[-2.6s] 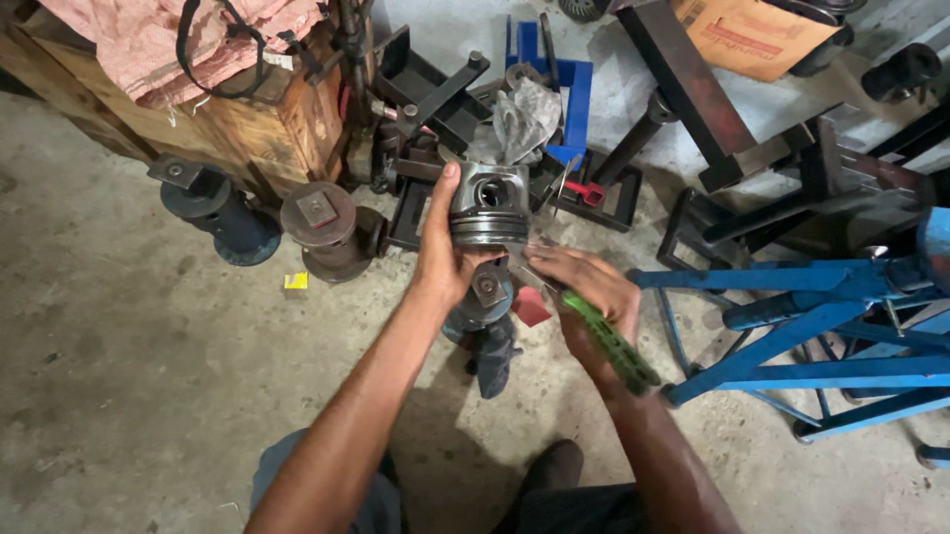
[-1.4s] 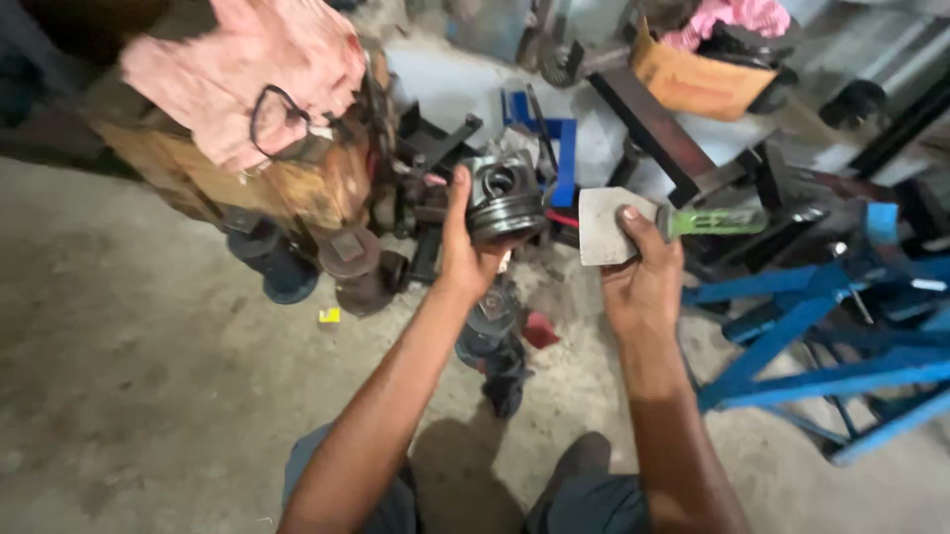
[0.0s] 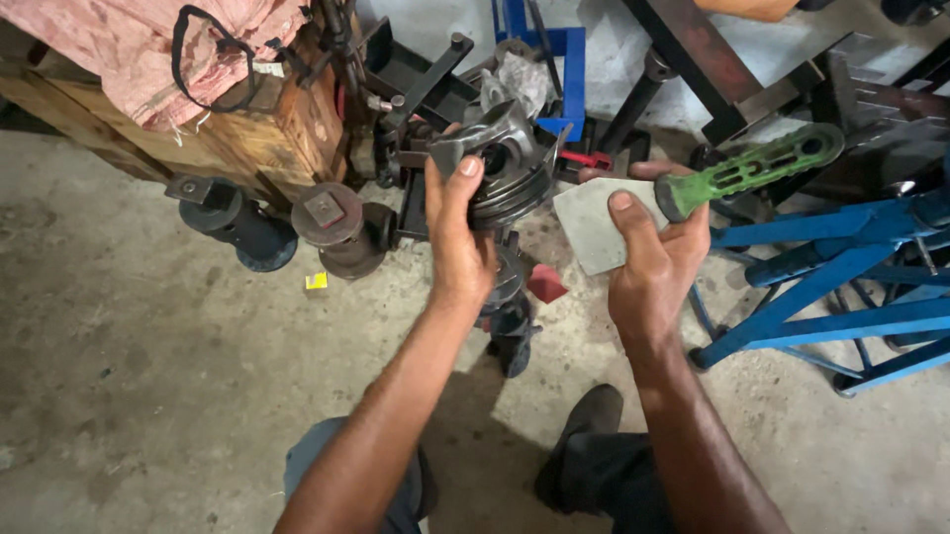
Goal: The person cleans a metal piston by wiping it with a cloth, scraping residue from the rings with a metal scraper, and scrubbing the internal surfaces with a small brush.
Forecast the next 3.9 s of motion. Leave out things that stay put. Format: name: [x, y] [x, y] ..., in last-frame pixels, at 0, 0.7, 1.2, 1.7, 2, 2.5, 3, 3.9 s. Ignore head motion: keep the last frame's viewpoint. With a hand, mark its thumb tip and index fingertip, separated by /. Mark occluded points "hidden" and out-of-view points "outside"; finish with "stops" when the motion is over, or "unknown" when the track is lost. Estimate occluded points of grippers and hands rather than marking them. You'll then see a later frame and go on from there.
metal piston: [499, 168] [499, 174] [503, 180] [506, 179] [508, 177] [507, 182] [499, 188] [496, 180]
metal scraper with green handle: [680, 196] [663, 201] [665, 191] [653, 197] [657, 197] [643, 215] [633, 217] [624, 216]
left hand: [466, 163]/[462, 125] [467, 172]/[463, 141] [475, 175]/[463, 140] [477, 174]/[465, 139] [480, 171]/[470, 137] [489, 173]/[472, 149] [489, 174]/[463, 157] [508, 177]/[455, 166]
right hand: [623, 202]/[645, 170] [604, 199]/[628, 186] [611, 188]/[632, 173] [601, 199]/[620, 186] [603, 199]/[623, 187] [593, 209]/[609, 201] [584, 208]/[601, 204] [580, 208]/[595, 202]

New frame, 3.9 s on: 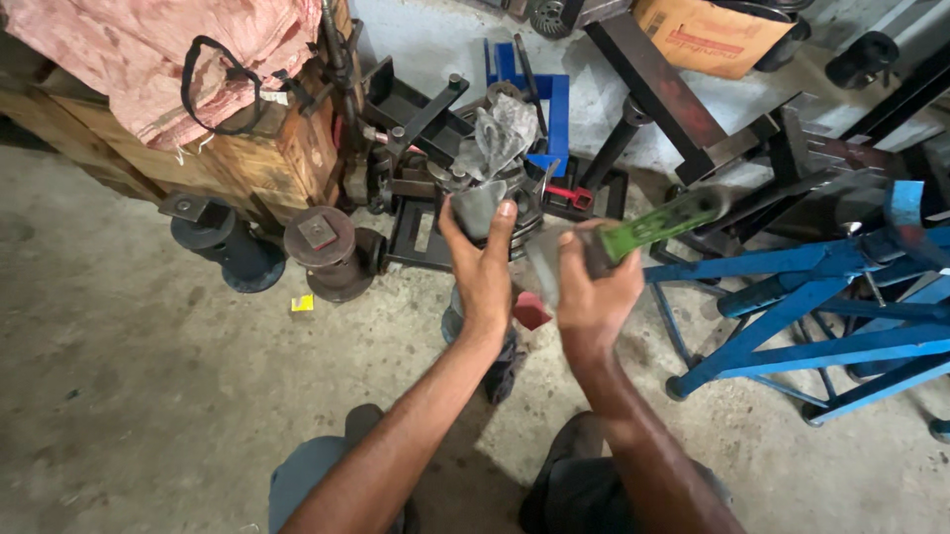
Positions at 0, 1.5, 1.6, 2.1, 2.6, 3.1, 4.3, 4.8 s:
metal piston: [493, 209] [498, 218] [498, 219] [497, 217] [497, 215] [498, 220] [499, 214] [518, 229]
metal scraper with green handle: [612, 245] [651, 229] [650, 227] [651, 242] [640, 249] [651, 251] [647, 265] [624, 270]
left hand: [505, 207]/[454, 196] [449, 195]/[468, 184] [446, 197]/[472, 185] [449, 195]/[479, 179] [448, 198]/[478, 181] [452, 198]/[478, 173] [443, 182]/[505, 182] [488, 195]/[515, 200]
right hand: [571, 236]/[585, 232] [594, 233]/[600, 220] [599, 228]/[608, 214] [595, 241]/[606, 229] [582, 249]/[598, 236] [593, 246]/[604, 238] [581, 261]/[588, 247] [562, 268]/[561, 257]

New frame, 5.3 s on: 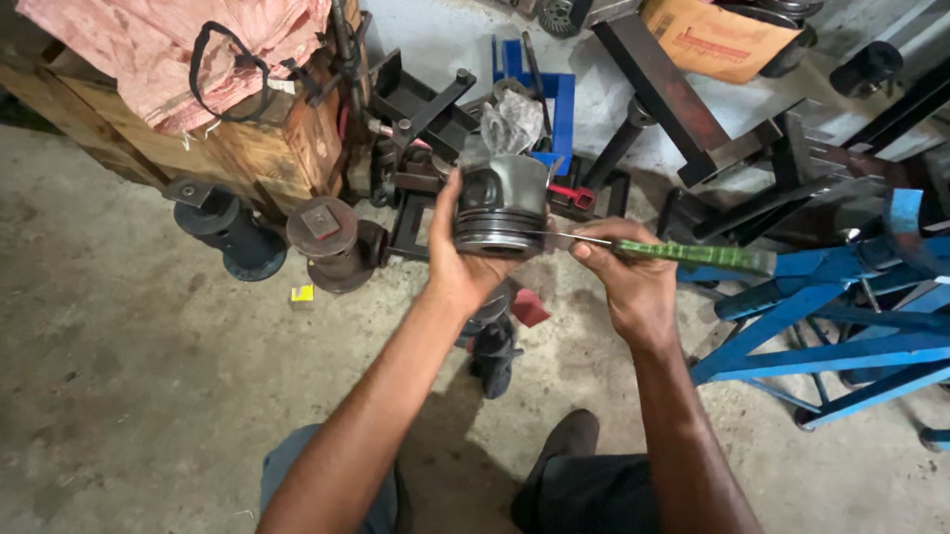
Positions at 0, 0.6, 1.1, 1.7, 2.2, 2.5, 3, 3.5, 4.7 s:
metal piston: [502, 208] [490, 199] [496, 202] [515, 208] [516, 212] [512, 215] [501, 212] [508, 203] [522, 229]
metal scraper with green handle: [638, 248] [639, 238] [646, 231] [635, 239] [597, 256] [559, 269] [568, 267] [655, 206] [673, 242]
left hand: [447, 175]/[513, 176] [430, 172]/[516, 172] [437, 181]/[519, 179] [462, 175]/[514, 182] [499, 187]/[501, 183] [522, 195]/[489, 185] [518, 198]/[475, 187] [492, 172]/[488, 169] [472, 194]/[544, 201]
right hand: [577, 250]/[586, 240] [577, 243]/[584, 230] [582, 240]/[589, 228] [580, 246]/[582, 230] [557, 260]/[553, 242] [530, 270]/[525, 249] [538, 268]/[535, 252] [604, 221]/[618, 197] [626, 237]/[660, 209]

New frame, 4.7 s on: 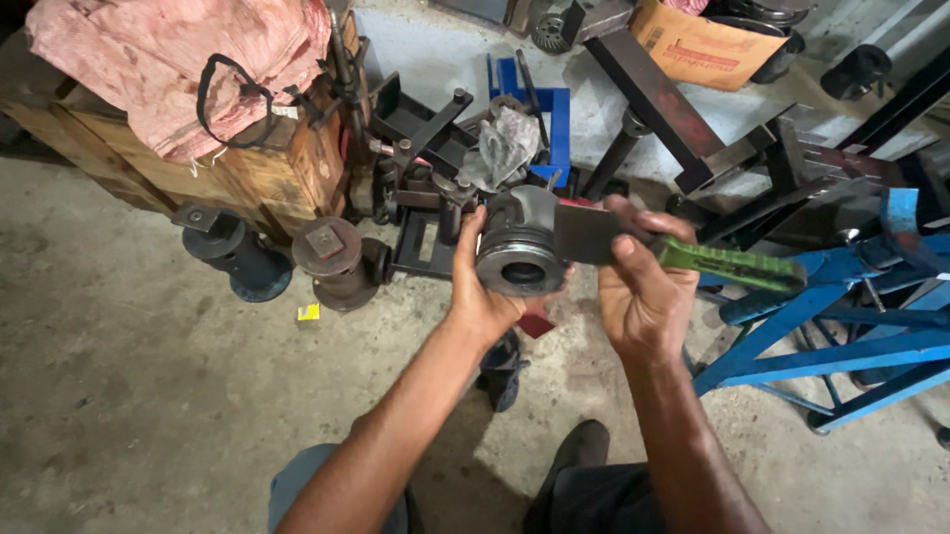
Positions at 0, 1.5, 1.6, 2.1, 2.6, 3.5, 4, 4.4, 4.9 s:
metal piston: [521, 242] [523, 245] [526, 250] [507, 230] [510, 223] [535, 245] [540, 253] [526, 229] [515, 233]
metal scraper with green handle: [668, 251] [660, 262] [659, 264] [656, 264] [643, 264] [672, 238] [684, 230] [616, 240] [622, 243]
left hand: [472, 210]/[542, 214] [482, 198]/[529, 216] [490, 207]/[529, 222] [449, 203]/[512, 205] [468, 217]/[516, 214] [484, 206]/[543, 218] [496, 211]/[563, 235] [499, 220]/[560, 244] [491, 227]/[555, 250]
right hand: [622, 247]/[653, 219] [611, 258]/[636, 250] [609, 259]/[635, 250] [608, 260]/[634, 251] [599, 256]/[617, 247] [623, 226]/[636, 218] [633, 228]/[636, 229] [572, 243]/[579, 243] [581, 238]/[589, 249]

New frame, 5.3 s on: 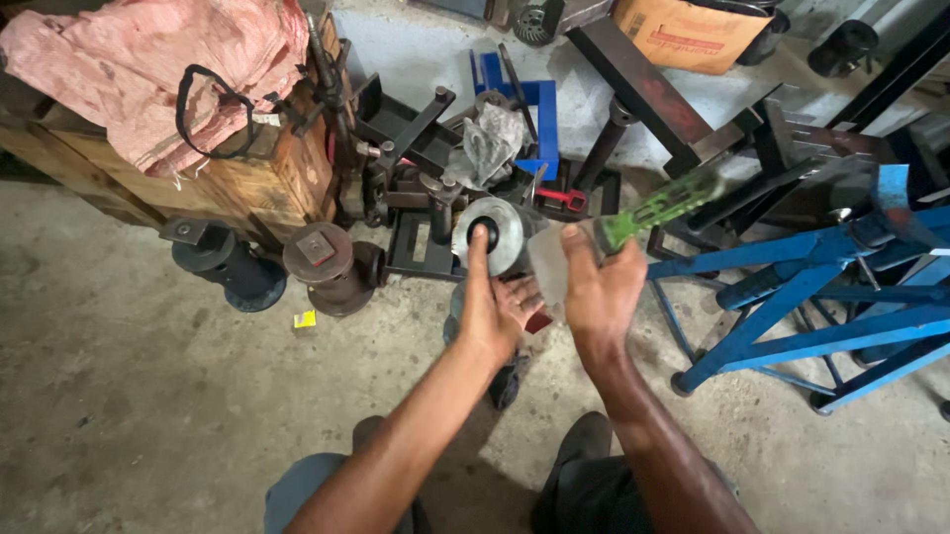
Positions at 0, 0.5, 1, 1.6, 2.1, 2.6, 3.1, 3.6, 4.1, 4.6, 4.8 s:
metal piston: [493, 236] [489, 234] [488, 233] [504, 228] [541, 251] [558, 288] [567, 312] [546, 273] [526, 246] [534, 255] [509, 235]
metal scraper with green handle: [612, 231] [601, 240] [598, 237] [607, 252] [669, 227] [701, 218] [632, 231] [644, 243] [640, 246] [616, 245] [623, 245]
left hand: [477, 239]/[529, 253] [481, 239]/[513, 240] [470, 241]/[524, 243] [464, 230]/[537, 233] [529, 262]/[549, 264] [560, 293]/[564, 274] [584, 336]/[560, 240] [554, 308]/[526, 189] [546, 286]/[500, 179] [548, 295]/[510, 180] [530, 282]/[477, 163]
right hand: [573, 230]/[581, 237] [565, 233]/[574, 241] [561, 233]/[568, 244] [569, 240]/[579, 242] [629, 212]/[640, 223] [648, 210]/[659, 206] [581, 233]/[586, 226] [602, 251]/[611, 237] [599, 254]/[611, 238] [575, 260]/[578, 246] [590, 259]/[592, 245]

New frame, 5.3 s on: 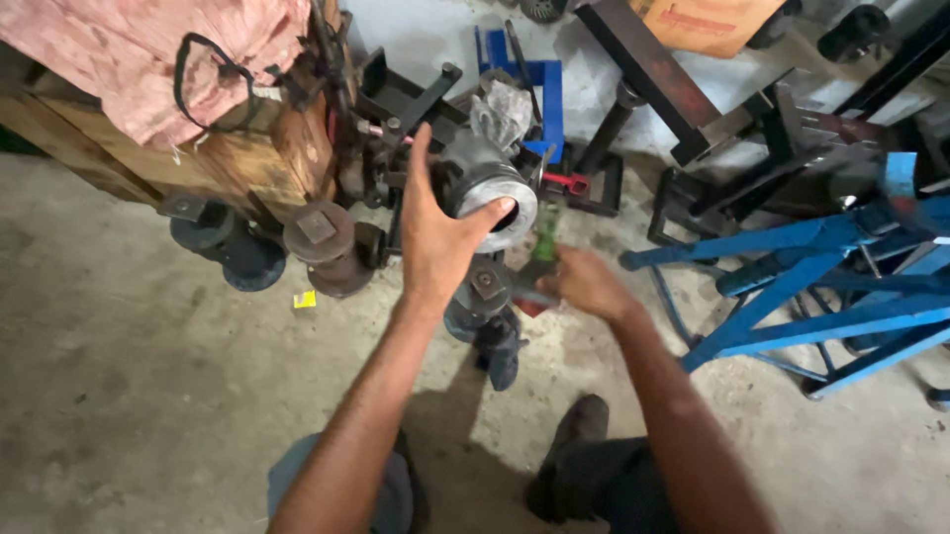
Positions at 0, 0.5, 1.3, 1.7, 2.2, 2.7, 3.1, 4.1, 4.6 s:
metal piston: [487, 193] [496, 196] [475, 179] [479, 161] [499, 197] [549, 222] [567, 225] [533, 233] [471, 191]
metal scraper with green handle: [542, 258] [500, 273] stops
grey cloth: [502, 113] [502, 113] [502, 113] [510, 115] [515, 181] [549, 286] [586, 305] [546, 300] [531, 205]
left hand: [508, 206]/[422, 127] [518, 207]/[439, 132] [505, 199]/[415, 124] [512, 197]/[435, 109] [498, 199]/[469, 117] [557, 240]/[550, 162] [571, 262]/[563, 174] [535, 212]/[504, 161] [437, 166]/[411, 132]
right hand: [546, 287]/[549, 270] [498, 287]/[514, 273] [526, 192]/[528, 174] [518, 97]/[541, 86] [507, 202]/[525, 188] [581, 197]/[551, 197] [581, 224]/[551, 215] [562, 209]/[548, 200] [569, 208]/[539, 189]

